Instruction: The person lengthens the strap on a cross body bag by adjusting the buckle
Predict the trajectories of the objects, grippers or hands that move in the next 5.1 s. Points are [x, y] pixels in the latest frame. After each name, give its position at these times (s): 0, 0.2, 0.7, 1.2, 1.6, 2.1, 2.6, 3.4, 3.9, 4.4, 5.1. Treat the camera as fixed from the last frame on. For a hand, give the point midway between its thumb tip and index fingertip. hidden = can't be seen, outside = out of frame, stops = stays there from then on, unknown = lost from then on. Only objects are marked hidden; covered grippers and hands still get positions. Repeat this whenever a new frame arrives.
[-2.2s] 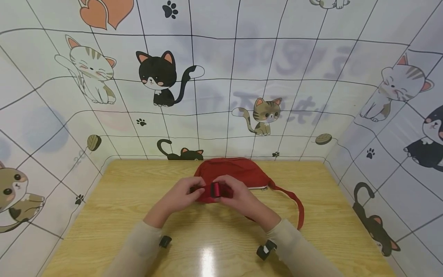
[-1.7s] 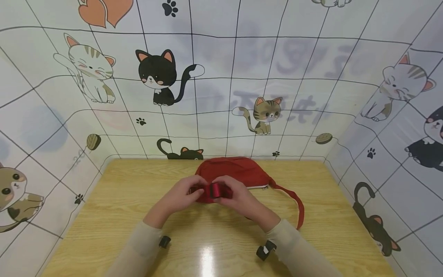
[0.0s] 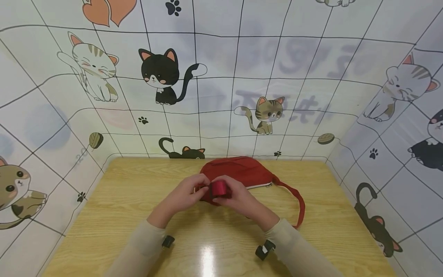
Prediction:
right hand: [216, 192] [217, 191] [218, 193] [220, 188] [220, 189] [220, 188] [225, 183] [223, 188] [232, 181] [237, 186] [247, 206]

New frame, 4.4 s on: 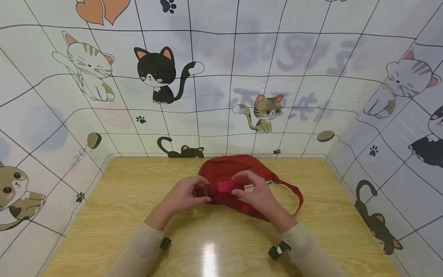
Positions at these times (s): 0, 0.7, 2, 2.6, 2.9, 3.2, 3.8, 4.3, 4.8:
right hand: [236, 185] [246, 204] [260, 200] [235, 194] [249, 194] [250, 194] [227, 192] [242, 194] [227, 195]

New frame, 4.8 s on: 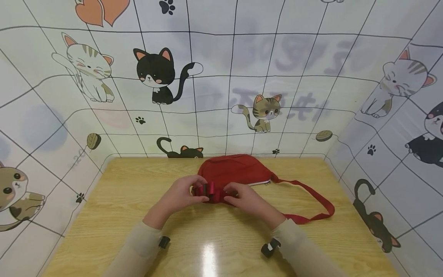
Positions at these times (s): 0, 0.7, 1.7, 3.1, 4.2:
left hand: [210, 194] [209, 194] [209, 194] [204, 198] [190, 195]
right hand: [226, 195] [228, 191] [218, 190] [215, 194] [232, 195]

